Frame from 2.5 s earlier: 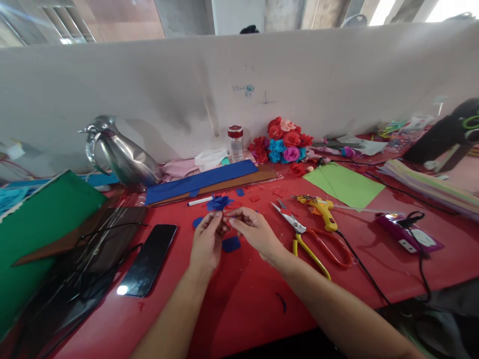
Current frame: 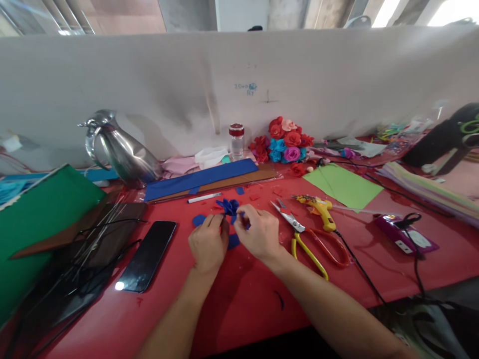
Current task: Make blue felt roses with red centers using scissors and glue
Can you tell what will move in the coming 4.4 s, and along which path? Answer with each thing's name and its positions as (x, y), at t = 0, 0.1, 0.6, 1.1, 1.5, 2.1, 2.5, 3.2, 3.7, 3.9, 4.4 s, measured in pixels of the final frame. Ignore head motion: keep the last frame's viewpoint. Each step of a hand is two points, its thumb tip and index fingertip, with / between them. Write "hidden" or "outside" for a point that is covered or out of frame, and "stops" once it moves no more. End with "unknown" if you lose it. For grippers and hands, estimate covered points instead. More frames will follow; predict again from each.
blue felt rose with red center: (229, 207) (227, 206) (222, 202) stops
yellow hot glue gun: (321, 208) (321, 208) (321, 208) (319, 207) (305, 192) (264, 209) (252, 222) (253, 222) (253, 221) (253, 222) (270, 210)
left hand: (223, 220)/(224, 217) (220, 219)/(221, 216) (217, 214)/(219, 212) stops
right hand: (240, 217)/(236, 215) (241, 217)/(237, 214) (335, 220)/(332, 219) (322, 216)/(326, 215) (294, 207)/(292, 205) (253, 227)/(252, 220) (242, 233)/(245, 233) (244, 231)/(244, 231) (244, 231)/(245, 232) (244, 230)/(249, 232) (258, 216)/(261, 220)

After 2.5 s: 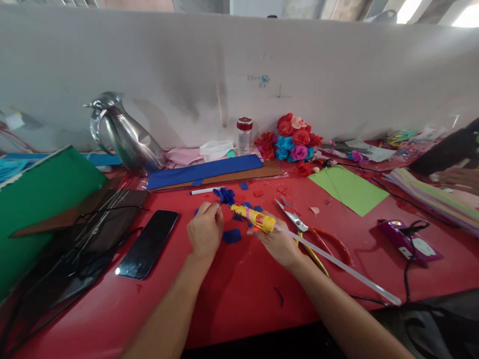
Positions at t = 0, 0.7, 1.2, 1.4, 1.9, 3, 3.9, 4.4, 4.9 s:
blue felt rose with red center: (225, 196) (227, 197) (227, 197) (227, 197) (225, 196) (224, 194) (233, 199) (214, 192) (221, 190)
yellow hot glue gun: (257, 217) (258, 217) (258, 217) (258, 217) (277, 206) (317, 206) stops
left hand: (218, 208)/(220, 206) (220, 209)/(223, 205) (219, 209)/(222, 205) (220, 209)/(222, 206) (218, 208)/(220, 205) (217, 206)/(220, 202) (225, 210)/(226, 207) (207, 204)/(209, 200) (214, 204)/(218, 202)
right hand: (246, 228)/(248, 229) (247, 226)/(247, 226) (247, 226)/(248, 227) (247, 225)/(252, 227) (263, 212)/(265, 216) (243, 200)/(236, 197) (246, 202)/(243, 204) (262, 191)/(258, 193) (258, 199)/(255, 202)

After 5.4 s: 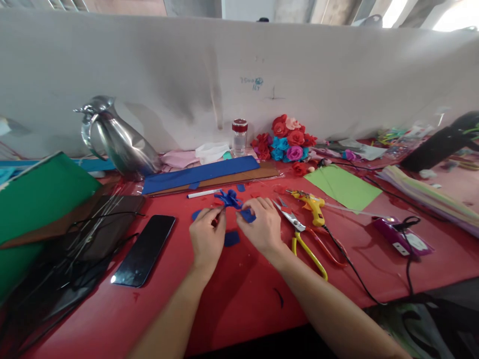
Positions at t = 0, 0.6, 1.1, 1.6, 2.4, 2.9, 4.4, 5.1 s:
blue felt rose with red center: (230, 199) (235, 202) (235, 203) (234, 202) (233, 204) (232, 203) (239, 203) (236, 201)
left hand: (222, 211)/(226, 209) (227, 214)/(232, 212) (227, 214)/(232, 212) (231, 212)/(233, 213) (228, 213)/(230, 215) (228, 213)/(229, 216) (235, 214)/(237, 211) (230, 214)/(235, 214)
right hand: (240, 211)/(241, 213) (242, 208)/(247, 209) (242, 207)/(247, 209) (241, 208)/(244, 210) (245, 216)/(235, 206) (246, 217)/(234, 209) (244, 211)/(244, 203) (243, 211)/(244, 207)

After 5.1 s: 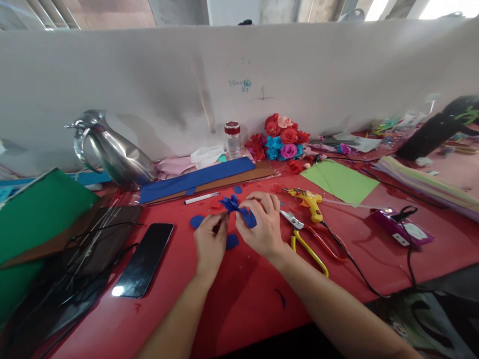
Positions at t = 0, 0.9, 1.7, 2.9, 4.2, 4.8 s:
blue felt rose with red center: (232, 204) (232, 204) (233, 205) (223, 200) (234, 205) (233, 205)
left hand: (227, 218)/(232, 217) (225, 219)/(231, 216) (226, 218)/(232, 217) (219, 215)/(224, 211) (225, 221)/(232, 215) (224, 219)/(232, 216)
right hand: (240, 214)/(240, 210) (240, 217)/(238, 211) (248, 220)/(242, 215) (239, 214)/(234, 211) stops

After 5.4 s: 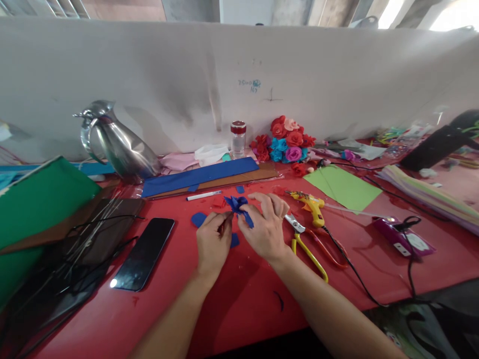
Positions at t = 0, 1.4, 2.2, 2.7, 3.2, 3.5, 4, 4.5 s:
blue felt rose with red center: (237, 204) (220, 210) (221, 204) (216, 202) (216, 201) stops
left hand: (229, 217)/(235, 215) (229, 208)/(235, 207) (230, 213)/(222, 212) (224, 212)/(216, 211) (224, 213)/(217, 213) (225, 212)/(219, 213) (223, 209)/(218, 212) (224, 208)/(223, 213)
right hand: (243, 213)/(240, 210) (250, 200)/(247, 211) (244, 207)/(240, 214) (250, 203)/(255, 218) (243, 208)/(240, 210) (254, 200)/(259, 219) (246, 216)/(244, 220) (252, 210)/(251, 218)

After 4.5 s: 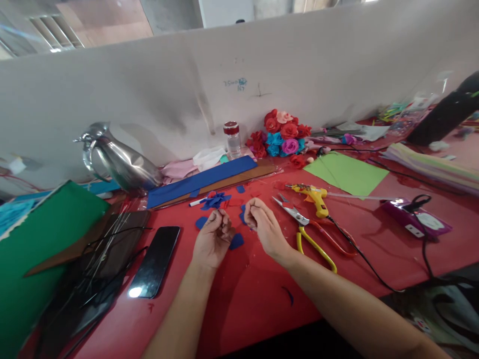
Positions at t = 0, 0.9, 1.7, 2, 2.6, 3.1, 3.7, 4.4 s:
blue felt rose with red center: (215, 200) (220, 201) (225, 203) (224, 203) (230, 205) (232, 205) (232, 205) (221, 203)
left hand: (224, 210)/(223, 215) (227, 213)/(228, 217) (233, 215)/(233, 217) (232, 214)/(232, 217) (234, 216)/(230, 219) (238, 217)/(232, 219) (235, 215)/(231, 216) (224, 212)/(222, 212)
right hand: (250, 208)/(250, 217) (243, 210)/(239, 208) (239, 211)/(236, 215) (235, 213)/(236, 215) (235, 211)/(234, 214) (238, 211)/(242, 216) (238, 213)/(241, 216) (317, 204)/(321, 207)

